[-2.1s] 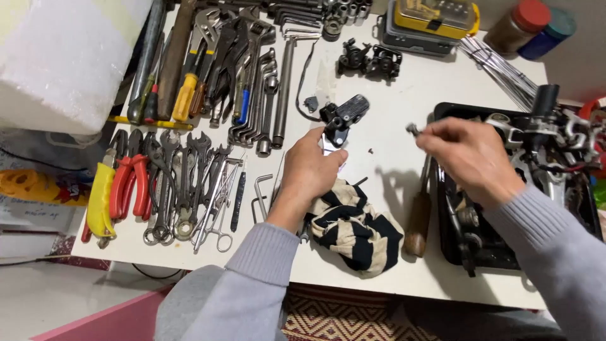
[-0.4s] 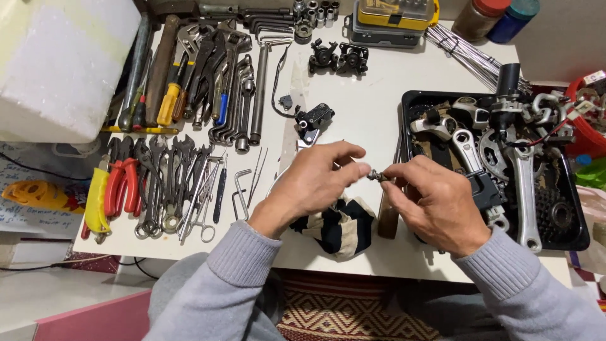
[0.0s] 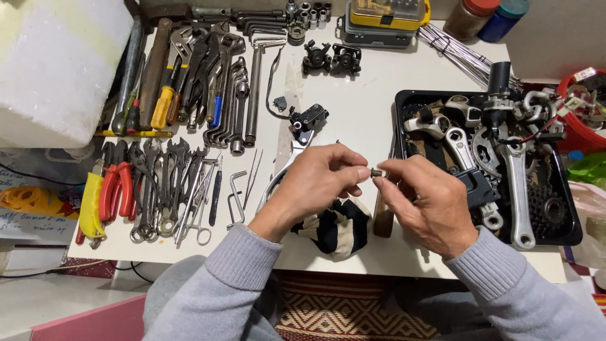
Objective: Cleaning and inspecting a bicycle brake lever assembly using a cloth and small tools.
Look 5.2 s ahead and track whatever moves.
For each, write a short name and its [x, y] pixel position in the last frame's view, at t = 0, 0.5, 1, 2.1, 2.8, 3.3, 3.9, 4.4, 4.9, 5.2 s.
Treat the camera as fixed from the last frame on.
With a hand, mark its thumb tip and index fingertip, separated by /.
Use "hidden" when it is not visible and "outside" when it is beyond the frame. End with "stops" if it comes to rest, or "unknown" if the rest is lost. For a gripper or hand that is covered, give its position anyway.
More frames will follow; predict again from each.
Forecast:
small metal brake piston: [376, 172] [357, 149] [352, 156] hidden hidden [378, 170] hidden hidden hidden hidden
black and cream striped cloth: [335, 227] [320, 220] [367, 184] [378, 206] [386, 219] [389, 191] [385, 221] [394, 230] [392, 212] [402, 226]
left hand: [364, 172]/[365, 163] [351, 146]/[350, 147] [345, 154]/[346, 155] [375, 180]/[372, 194] [385, 186]/[378, 195] [372, 162]/[366, 179] [381, 180]/[381, 185] [389, 182]/[387, 188] [387, 185]/[387, 186] [387, 188]/[390, 183]
right hand: [378, 178]/[379, 168] [347, 229]/[348, 225] [411, 167]/[409, 170] [391, 199]/[389, 193] [397, 201]/[405, 196] [405, 185]/[402, 165] [392, 192]/[399, 184] [397, 184]/[410, 182] [402, 195]/[406, 183] [407, 186]/[408, 178]

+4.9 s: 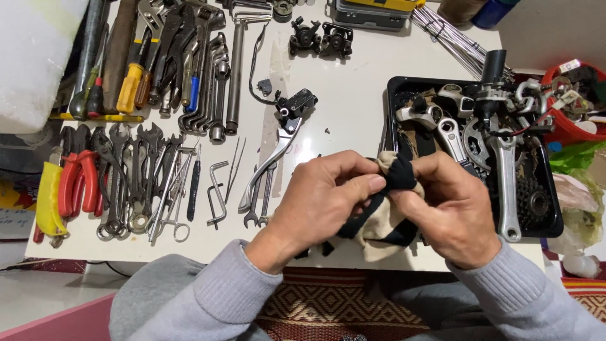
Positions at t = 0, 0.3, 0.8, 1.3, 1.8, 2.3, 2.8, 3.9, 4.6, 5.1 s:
small metal brake piston: hidden hidden hidden [370, 157] [372, 162] hidden hidden [382, 161] [382, 179] [400, 189]
black and cream striped cloth: [383, 208] [394, 223] [385, 199] [395, 190] [383, 200] [403, 214] [385, 203] [396, 211] [388, 219] [407, 234]
left hand: [383, 182]/[382, 183] [384, 187]/[387, 181] [379, 177]/[380, 181] [362, 161]/[367, 151] [370, 167]/[376, 162] [388, 188]/[396, 181] [377, 178]/[380, 173] [373, 165]/[372, 160] [382, 184]/[387, 180] [392, 194]/[393, 188]
right hand: [397, 192]/[401, 180] [402, 183]/[404, 174] [400, 191]/[398, 177] [441, 168]/[429, 151] [397, 196]/[400, 171] [404, 182]/[402, 171] [403, 185]/[402, 171] [422, 178]/[408, 154] [399, 196]/[395, 181] [406, 184]/[411, 172]

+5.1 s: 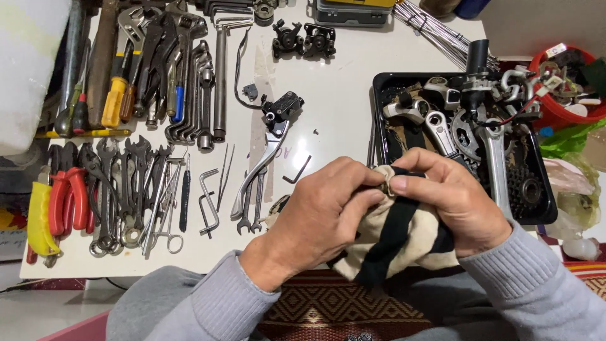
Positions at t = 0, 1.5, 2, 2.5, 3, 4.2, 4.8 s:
small metal brake piston: [385, 188] hidden hidden hidden hidden [373, 165] [369, 162]
black and cream striped cloth: [398, 232] [376, 216] [382, 223] [370, 213] [388, 227] [388, 211] [386, 209]
left hand: [378, 193]/[379, 188] [374, 182]/[371, 176] [382, 189]/[380, 186] [382, 180]/[379, 194] [383, 193]/[383, 181] [363, 162]/[362, 173] [357, 155]/[360, 172]
right hand: [394, 181]/[398, 169] [394, 190]/[386, 174] [396, 193]/[393, 179] [402, 193]/[403, 175] [397, 185]/[400, 173] [414, 163]/[400, 144] [422, 154]/[400, 141]

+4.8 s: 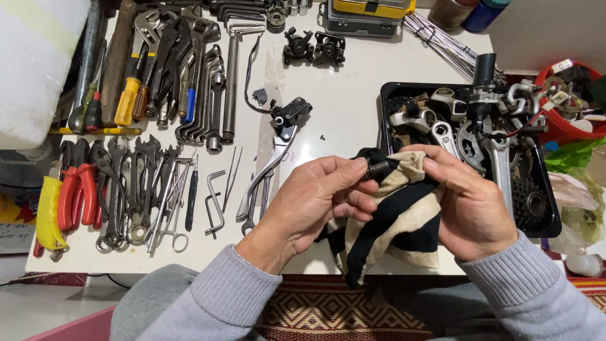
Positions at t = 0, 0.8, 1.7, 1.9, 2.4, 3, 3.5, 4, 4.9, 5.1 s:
small metal brake piston: [376, 169] [366, 166] [374, 168] [385, 178] [383, 171] [393, 182] [389, 182] [388, 183] [383, 183] [382, 182]
black and cream striped cloth: [390, 216] [389, 216] [378, 220] [378, 223] [375, 220] [389, 225] [385, 225] [388, 224] [379, 221] [383, 222]
left hand: [364, 161]/[366, 178] [366, 167]/[367, 171] [380, 172]/[387, 172] [382, 173]/[388, 175] [376, 168]/[381, 164] [388, 182]/[390, 176] [382, 182]/[389, 174] [375, 181]/[385, 185] [375, 184]/[384, 183] [382, 189]/[387, 182]
right hand: [428, 163]/[406, 150] [421, 165]/[407, 156] [396, 186]/[401, 169] [396, 189]/[400, 175] [403, 186]/[401, 174] [411, 180]/[410, 167] [401, 188]/[400, 173] [406, 179]/[406, 167] [394, 193]/[391, 180] [393, 189]/[396, 181]

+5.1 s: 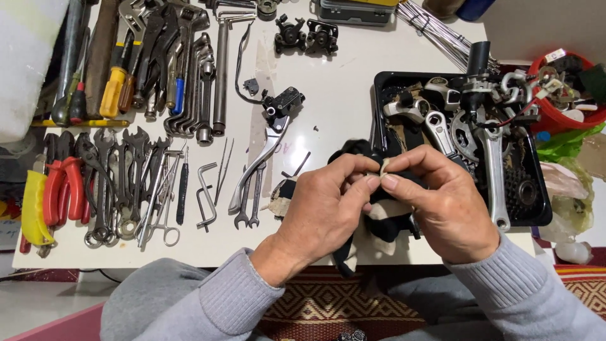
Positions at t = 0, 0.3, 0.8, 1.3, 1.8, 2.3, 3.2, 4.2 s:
small metal brake piston: [376, 173] [374, 172] [370, 170] [371, 172] [371, 173] [374, 170] hidden [365, 188]
black and cream striped cloth: [377, 213] [375, 214] [368, 208] [374, 210] [369, 204] [385, 192] [376, 203] [382, 205]
left hand: [376, 179]/[381, 173] [375, 178]/[377, 184] [366, 170]/[372, 164] [378, 180]/[375, 179] [370, 175]/[377, 173] [366, 173]/[374, 165] [379, 175]/[374, 185] [363, 175]/[362, 171]
right hand: [387, 179]/[390, 171] [388, 179]/[394, 172] [393, 181]/[384, 159] [390, 182]/[392, 167] [387, 190]/[385, 173] [417, 157]/[415, 151] [383, 197]/[387, 175] [399, 177]/[390, 170]

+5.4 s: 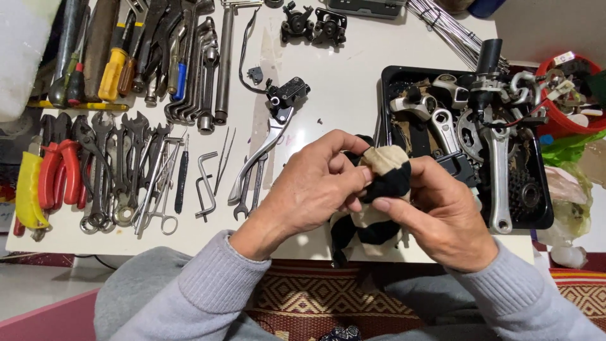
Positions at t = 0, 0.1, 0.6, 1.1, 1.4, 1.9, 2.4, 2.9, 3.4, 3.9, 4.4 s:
black and cream striped cloth: [379, 199] [378, 194] [389, 198] [382, 191] [389, 207] [380, 187] [388, 199] [385, 197] [382, 192] [393, 211] [382, 206]
left hand: [369, 172]/[371, 161] [369, 170]/[370, 153] [388, 173]/[373, 198] [380, 172]/[368, 200] [383, 176]/[368, 185] [367, 164]/[349, 193] [377, 170]/[362, 189] [369, 165]/[361, 182] [373, 163]/[359, 193] [382, 182]/[366, 185] [376, 172]/[363, 195]
right hand: [382, 205]/[386, 176] [381, 200]/[389, 181] [397, 194]/[400, 174] [396, 202]/[398, 172] [399, 182]/[387, 161] [388, 193]/[384, 162] [393, 193]/[390, 167] [395, 180]/[389, 160] [389, 192]/[389, 169] [401, 184]/[383, 165] [392, 194]/[392, 183]

